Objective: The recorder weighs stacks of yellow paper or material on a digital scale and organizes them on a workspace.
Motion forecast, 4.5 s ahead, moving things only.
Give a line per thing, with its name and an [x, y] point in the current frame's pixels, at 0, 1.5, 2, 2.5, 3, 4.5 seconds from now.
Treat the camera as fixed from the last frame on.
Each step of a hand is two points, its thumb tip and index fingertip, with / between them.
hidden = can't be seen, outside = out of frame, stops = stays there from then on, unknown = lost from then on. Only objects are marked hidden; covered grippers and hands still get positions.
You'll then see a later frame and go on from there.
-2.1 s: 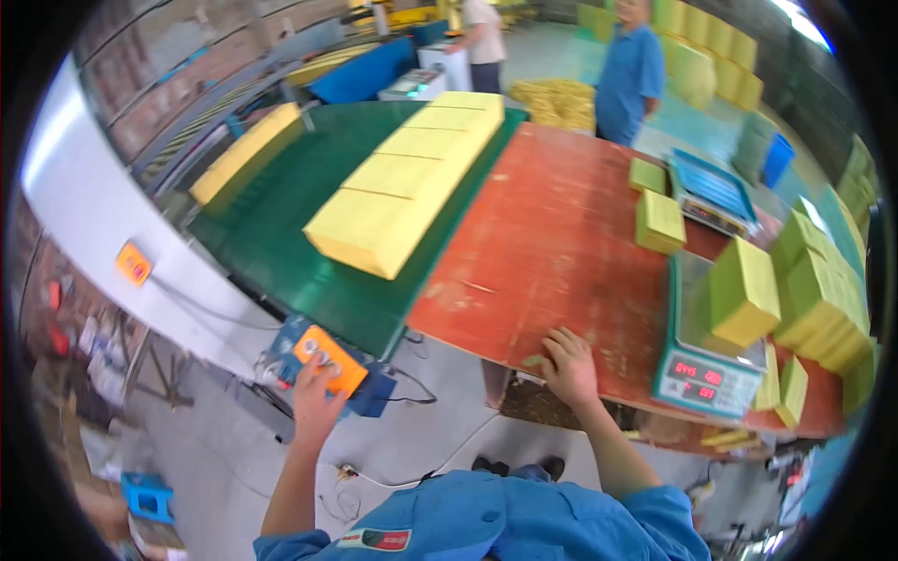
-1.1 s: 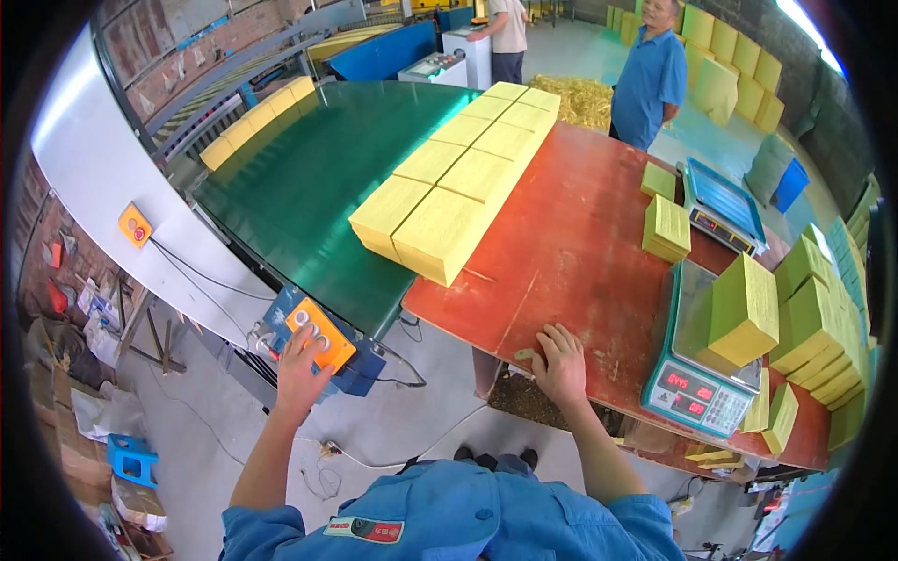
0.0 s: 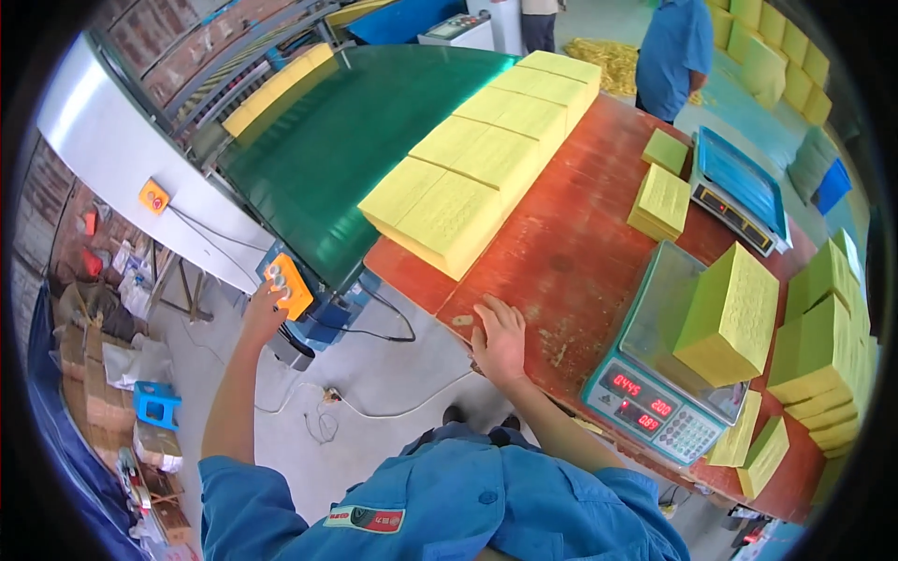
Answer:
yellow paper stack: [452, 223] [492, 311] [446, 314] [473, 303] [754, 244] [754, 278]
left hand: [284, 313]/[283, 294] [419, 314]/[404, 270] [395, 309]/[428, 307] [413, 304]/[448, 293] [785, 226]/[770, 228] [769, 221]/[749, 237]
right hand: [479, 329]/[480, 308] [514, 312]/[535, 287] [455, 345]/[494, 326] [575, 378]/[586, 345] [807, 299]/[786, 286] [778, 319]/[764, 306]

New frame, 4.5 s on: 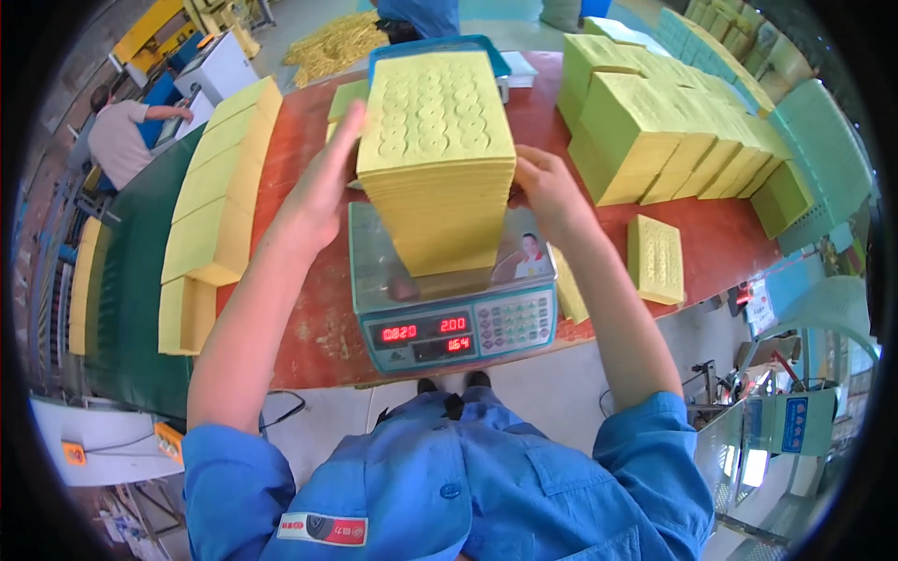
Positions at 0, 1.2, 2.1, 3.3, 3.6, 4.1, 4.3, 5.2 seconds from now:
thin bunch of yellow paper sheets: [658, 257] [658, 257] [658, 257] [659, 253] [658, 254] [674, 264] [662, 301] [455, 56]
left hand: [357, 102]/[394, 121] [279, 323]/[288, 313] [296, 341]/[303, 339] [650, 295]/[652, 280] [651, 289]/[650, 282] [664, 306]/[664, 304] [658, 341]/[662, 333] [388, 54]/[373, 98]
right hand: [502, 155]/[482, 156] [606, 261]/[578, 256] [508, 434]/[495, 425] [662, 362]/[650, 358] [654, 359]/[642, 356] [679, 333]/[664, 331] [675, 322]/[660, 321] [550, 72]/[543, 26]

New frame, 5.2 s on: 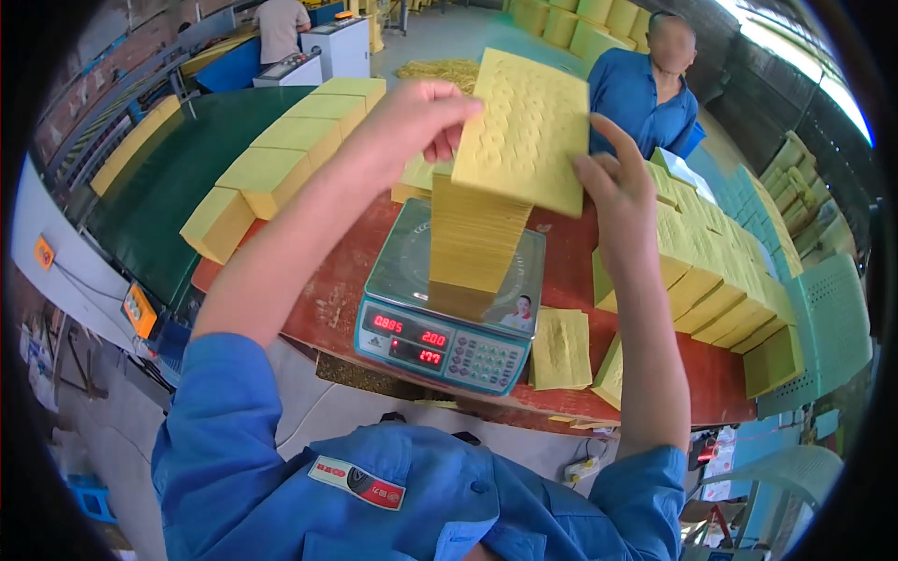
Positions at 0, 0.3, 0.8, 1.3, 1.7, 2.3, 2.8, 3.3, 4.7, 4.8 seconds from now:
yellow paper stack: [470, 262] [470, 262] [470, 262] [470, 262] [470, 262] [470, 262] [470, 262] [470, 262] [559, 338] [601, 347]
yellow paper stack: [477, 215] [477, 215] [477, 215] [477, 215] [477, 215] [477, 215] [477, 215] [477, 215] [558, 279] [606, 293]
thin bunch of yellow paper sheets: [523, 132] [500, 137] [494, 144] [496, 148] [492, 150] [492, 150] [492, 150] [492, 150] [577, 237] [632, 258]
left hand: [484, 112]/[462, 134] [466, 118]/[450, 132] [460, 131]/[445, 147] [442, 141]/[432, 153] [300, 304]/[297, 290] [295, 320]/[295, 300] [297, 315]/[296, 295] [363, 146]/[375, 160] [519, 212]/[526, 230] [567, 224]/[571, 242]
right hand: [580, 165]/[592, 134] [539, 150]/[551, 132] [535, 160]/[544, 142] [548, 170]/[555, 157] [576, 353]/[572, 340] [519, 390]/[516, 379] [514, 390]/[510, 381] [547, 227]/[537, 217] [568, 377]/[551, 360] [609, 386]/[593, 370]

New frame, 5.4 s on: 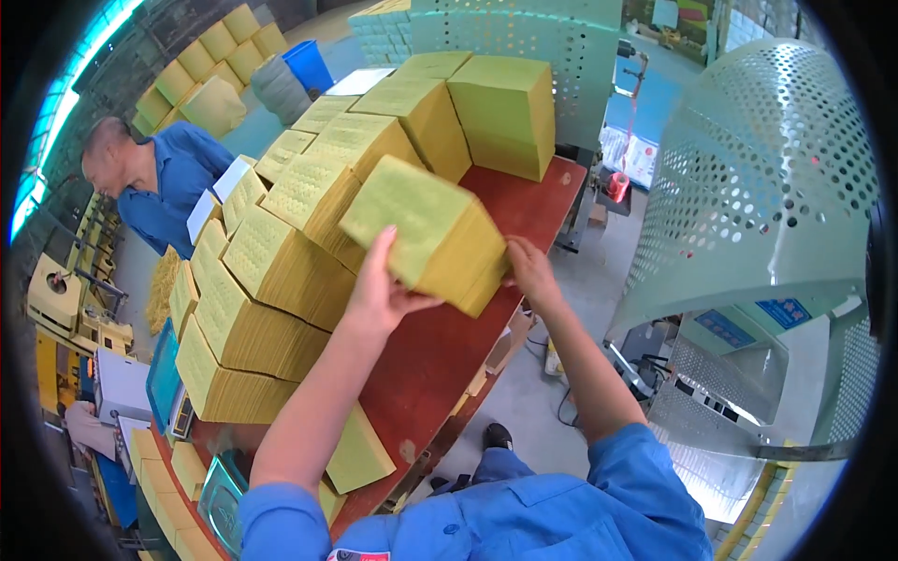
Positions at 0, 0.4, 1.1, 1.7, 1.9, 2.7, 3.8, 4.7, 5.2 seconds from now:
yellow paper stack: [473, 273] [504, 202] [482, 183] stops
yellow paper stack: [425, 238] [478, 152] [480, 129] stops
thin bunch of yellow paper sheets: [404, 217] [468, 124] [440, 126] hidden hidden hidden hidden hidden hidden
yellow paper stack: [194, 554] [194, 554] [194, 554] [194, 554] [195, 554] outside [208, 522] stops
left hand: [390, 229]/[411, 236] [462, 130]/[465, 150] [445, 366]/[469, 365] outside [196, 557]/outside outside [219, 554]/[213, 529] [174, 500]/[160, 497] [189, 510]/[172, 502]
right hand: [501, 253]/[493, 257] [464, 318]/[464, 298] [506, 288]/[496, 276] outside outside outside [224, 548]/[195, 534] outside outside

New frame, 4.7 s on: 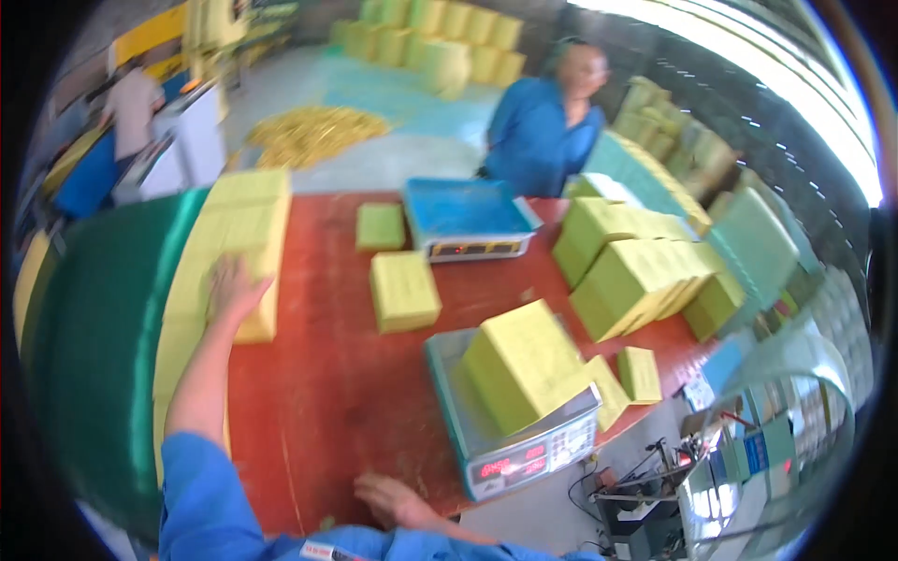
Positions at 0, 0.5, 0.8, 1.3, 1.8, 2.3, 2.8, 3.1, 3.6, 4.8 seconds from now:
yellow paper stack: [247, 302] [273, 324] [296, 370] [296, 370] [296, 370] [296, 370] [296, 370] [309, 367] [387, 473] [333, 524]
left hand: [272, 281]/[240, 254] [309, 316]/[277, 282] [210, 237]/[206, 228] [187, 232]/[179, 203] [201, 244]/[197, 203] [206, 283]/[206, 288] [154, 238]/[143, 222] [328, 359]/[289, 303] [380, 499]/[372, 432] [309, 540]/[328, 521]
right hand: [373, 503]/[360, 490] [373, 506]/[368, 491] [374, 498]/[366, 490] [378, 510]/[367, 497] [367, 509]/[354, 495] [376, 511]/[365, 502] [379, 503]/[369, 495] [372, 499]/[365, 489] [419, 512]/[418, 497] [390, 539]/[381, 508]

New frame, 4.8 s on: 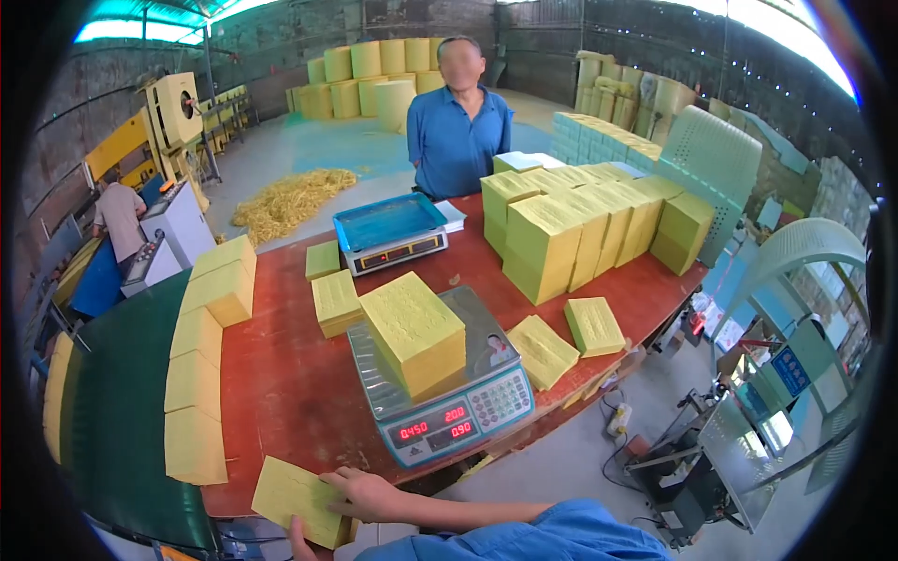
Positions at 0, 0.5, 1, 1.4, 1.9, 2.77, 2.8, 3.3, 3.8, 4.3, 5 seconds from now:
yellow paper stack: [302, 502] [308, 501] [316, 496] [307, 492] [284, 482] [396, 291] [394, 290] [384, 285] [403, 291] stops
left hand: [286, 520]/[307, 507] [294, 516]/[307, 502] [308, 513]/[298, 502] [300, 509]/[292, 497] [267, 511]/[263, 489] [374, 273]/[375, 282] [371, 272]/[373, 282] [357, 271]/[364, 281] [212, 271]/[221, 284] [297, 417]/[300, 419] [309, 376]/[304, 362]
right hand: [336, 505]/[329, 478] [405, 483]/[392, 504] [157, 394]/[144, 358] [113, 364]/[98, 325] [342, 457]/[338, 426] [437, 279]/[426, 293] [436, 279]/[426, 293] [430, 281]/[419, 291] [457, 297]/[445, 299] [508, 355]/[496, 353] [526, 406]/[513, 407]

